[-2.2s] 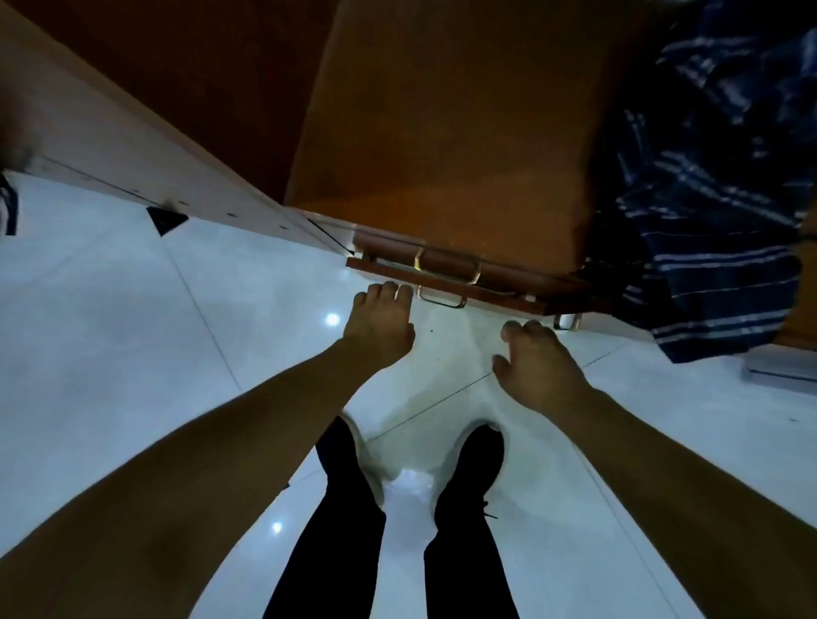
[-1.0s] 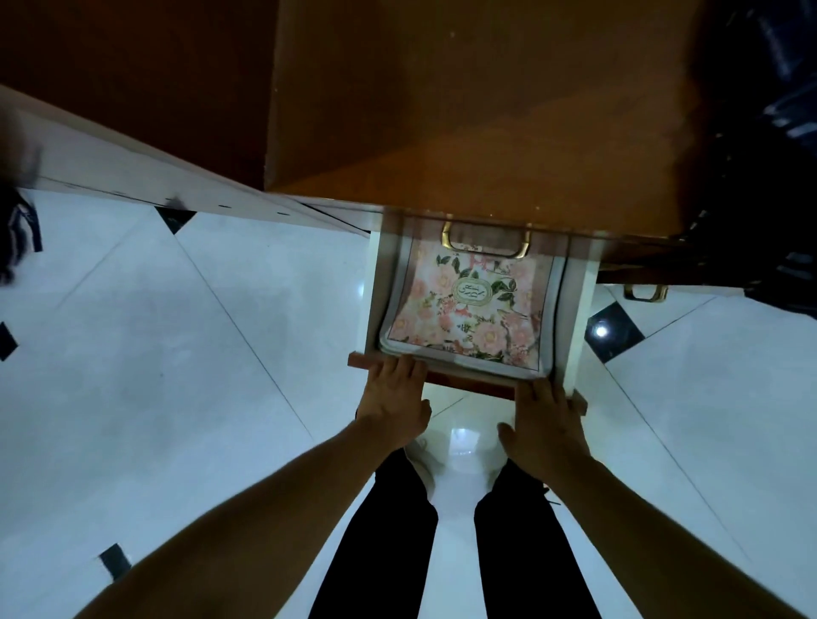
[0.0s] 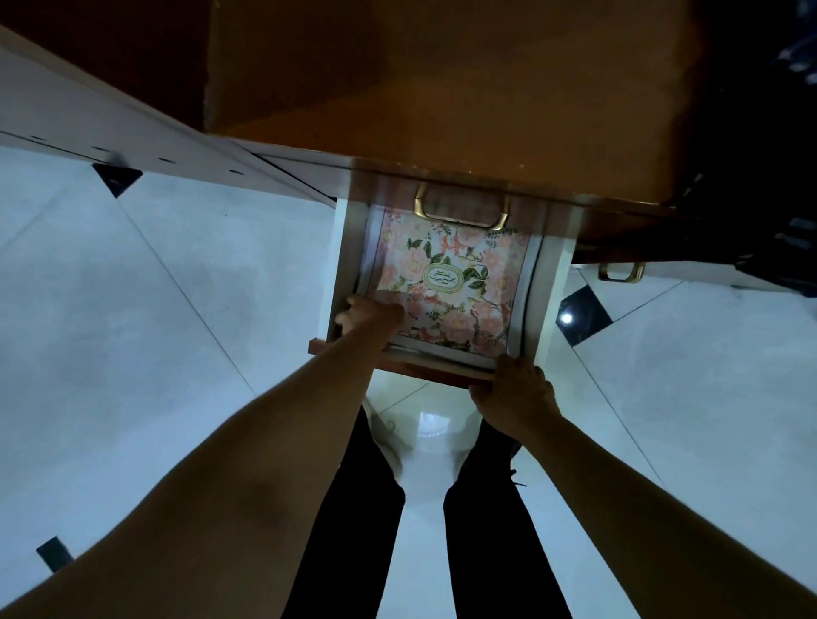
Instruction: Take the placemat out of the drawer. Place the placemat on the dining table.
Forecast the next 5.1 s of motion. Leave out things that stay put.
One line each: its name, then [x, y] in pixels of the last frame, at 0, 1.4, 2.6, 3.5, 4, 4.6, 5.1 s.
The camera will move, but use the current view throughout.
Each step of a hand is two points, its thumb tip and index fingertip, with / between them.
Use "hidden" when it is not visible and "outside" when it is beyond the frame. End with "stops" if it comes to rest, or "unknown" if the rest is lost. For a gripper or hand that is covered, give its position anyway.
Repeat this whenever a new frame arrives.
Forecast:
wooden drawer with brass handle: [440, 313] [429, 283] stops
pink floral placemat: [444, 277] [455, 325] hidden hidden hidden hidden hidden
left hand: [398, 307]/[349, 303] [354, 341]/[351, 361] unknown
right hand: [473, 385]/[496, 369] [545, 359]/[544, 370] unknown

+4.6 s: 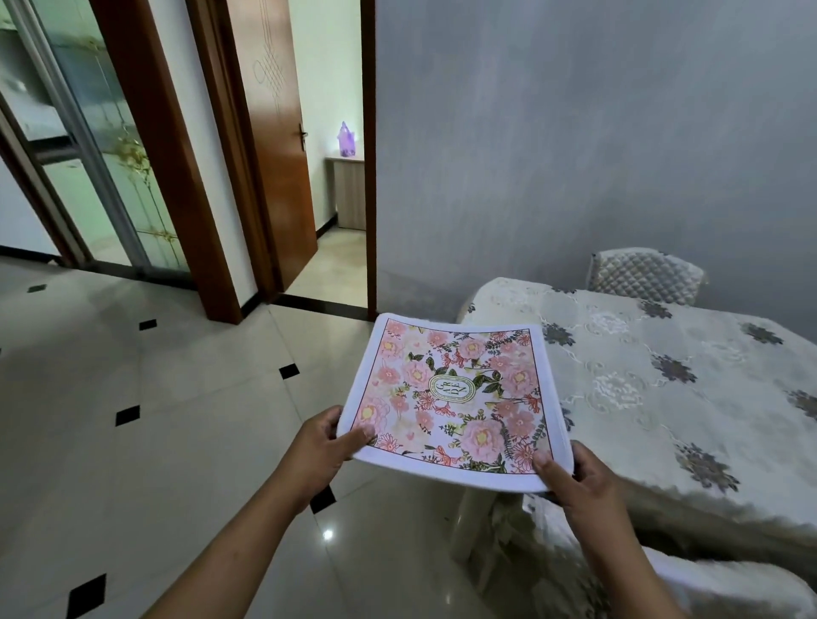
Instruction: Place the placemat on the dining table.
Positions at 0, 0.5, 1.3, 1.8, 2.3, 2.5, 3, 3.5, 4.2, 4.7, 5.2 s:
pink floral placemat: [452, 391] [412, 292] [446, 238] [507, 265] [522, 298] [522, 305] [520, 308] [521, 302] [533, 286] [512, 303] [484, 354]
left hand: [372, 427]/[373, 417] [362, 314]/[362, 312] [413, 237]/[414, 236] [475, 254]/[479, 256] [497, 282]/[499, 281] [496, 288]/[497, 287] [496, 292]/[496, 290] [499, 286]/[496, 284] [517, 276]/[515, 272] [507, 289]/[503, 286] [482, 328]/[479, 326]
right hand: [533, 460]/[533, 460] [463, 325]/[465, 331] [460, 270]/[461, 271] [493, 293]/[494, 299] [493, 318]/[496, 318] [489, 325]/[492, 327] [491, 326]/[493, 333] [500, 328]/[494, 322] [501, 313]/[492, 307] [464, 336]/[453, 328] [421, 404]/[403, 391]

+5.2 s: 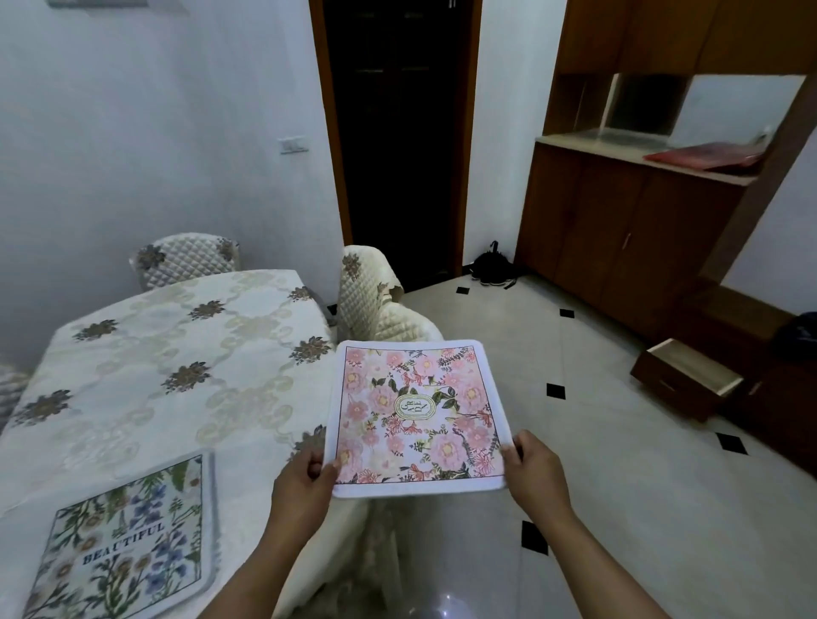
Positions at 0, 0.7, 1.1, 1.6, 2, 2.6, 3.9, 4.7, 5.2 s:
pink floral placemat: [415, 410] [454, 314] [396, 311] [344, 342] [307, 363] [289, 405] stops
left hand: [335, 465]/[331, 471] [401, 341]/[396, 347] [357, 355]/[360, 358] [289, 377]/[294, 376] [249, 402]/[255, 399] [237, 447]/[242, 445] [321, 394]/[305, 412] [258, 410]/[231, 423] [253, 423]/[226, 441]
right hand: [508, 446]/[521, 465] [523, 337]/[535, 341] [457, 315]/[470, 317] [402, 349]/[419, 343] [364, 371]/[379, 360] [346, 408]/[360, 404] [323, 393]/[302, 399] [257, 405]/[232, 414] [250, 403]/[225, 411]

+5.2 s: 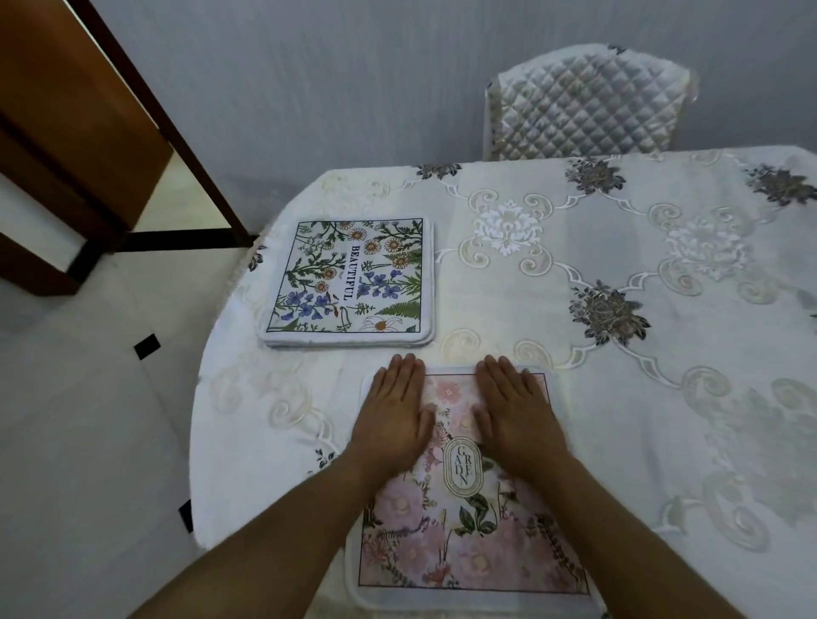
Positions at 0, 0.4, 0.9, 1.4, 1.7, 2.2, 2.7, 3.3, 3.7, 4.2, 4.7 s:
wildflower BEAUTIFUL placemat: [350, 276] [350, 276] [350, 276] [350, 276] [350, 276] [350, 276] [350, 276] [345, 275] [350, 279] [360, 266] [341, 355]
left hand: [430, 403]/[417, 361] [416, 465]/[401, 415] [411, 545]/[397, 486] [208, 552]/[211, 518] outside outside/[1, 364] [199, 244]/[212, 237] [307, 216]/[318, 208] [324, 215]/[323, 214] [337, 187]/[320, 179] [325, 236]/[316, 236]
right hand: [477, 403]/[484, 364] [517, 466]/[526, 421] [519, 537]/[533, 488] [350, 553]/[372, 537] [88, 565]/[128, 559] [114, 431]/[127, 447] [270, 311]/[292, 315] [307, 326]/[315, 337] [314, 322]/[316, 334] [321, 332]/[310, 328] [227, 478]/[206, 468]

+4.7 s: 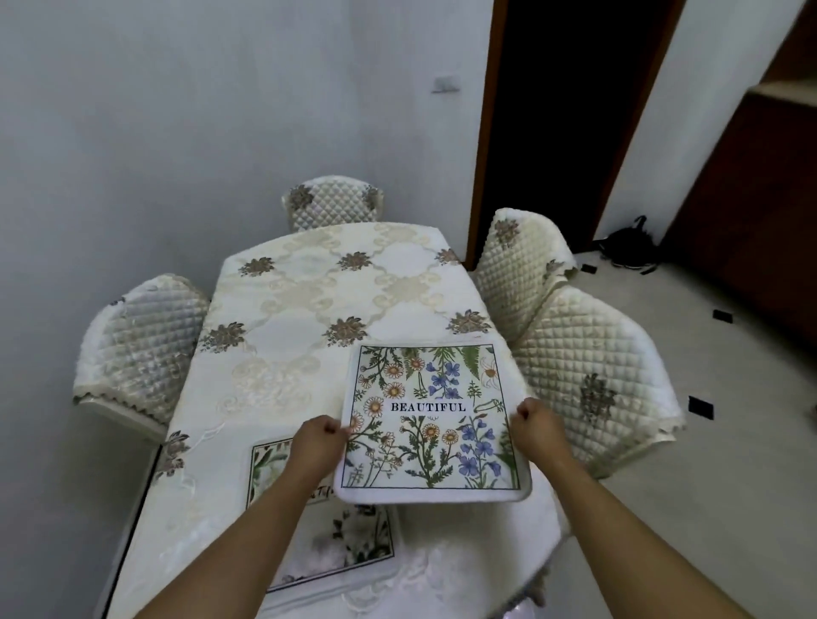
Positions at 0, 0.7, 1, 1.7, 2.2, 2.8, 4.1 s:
wildflower BEAUTIFUL placemat: [429, 412] [740, 367] [799, 323] [761, 228] [642, 191] [534, 172] [420, 286]
left hand: [349, 428]/[346, 439] [671, 369]/[669, 378] [729, 313]/[733, 320] [727, 221]/[724, 229] [623, 195]/[627, 199] [536, 181]/[538, 189] [443, 301]/[446, 303]
right hand: [519, 417]/[521, 428] outside outside outside [688, 176]/[692, 180] [557, 148]/[560, 152] [418, 256]/[421, 255]

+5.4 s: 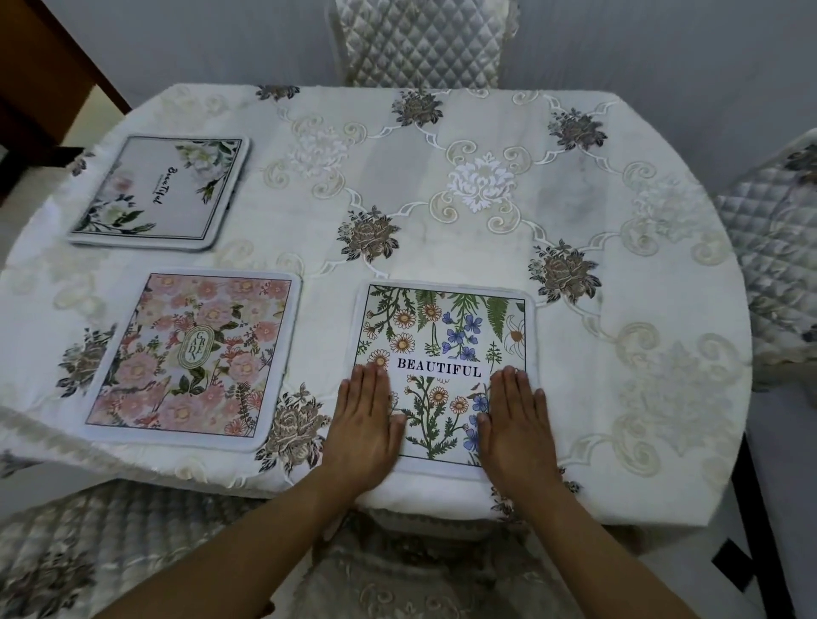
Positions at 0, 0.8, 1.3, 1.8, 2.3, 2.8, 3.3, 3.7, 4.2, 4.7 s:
left hand: [399, 412]/[380, 369] [431, 305]/[424, 275] [392, 325]/[377, 292] [381, 413]/[367, 370] [297, 460]/[278, 430] outside outside outside outside outside
right hand: [486, 413]/[501, 376] [438, 306]/[440, 277] [478, 345]/[496, 308] [490, 455]/[496, 412] [465, 493]/[483, 468] outside outside outside outside outside

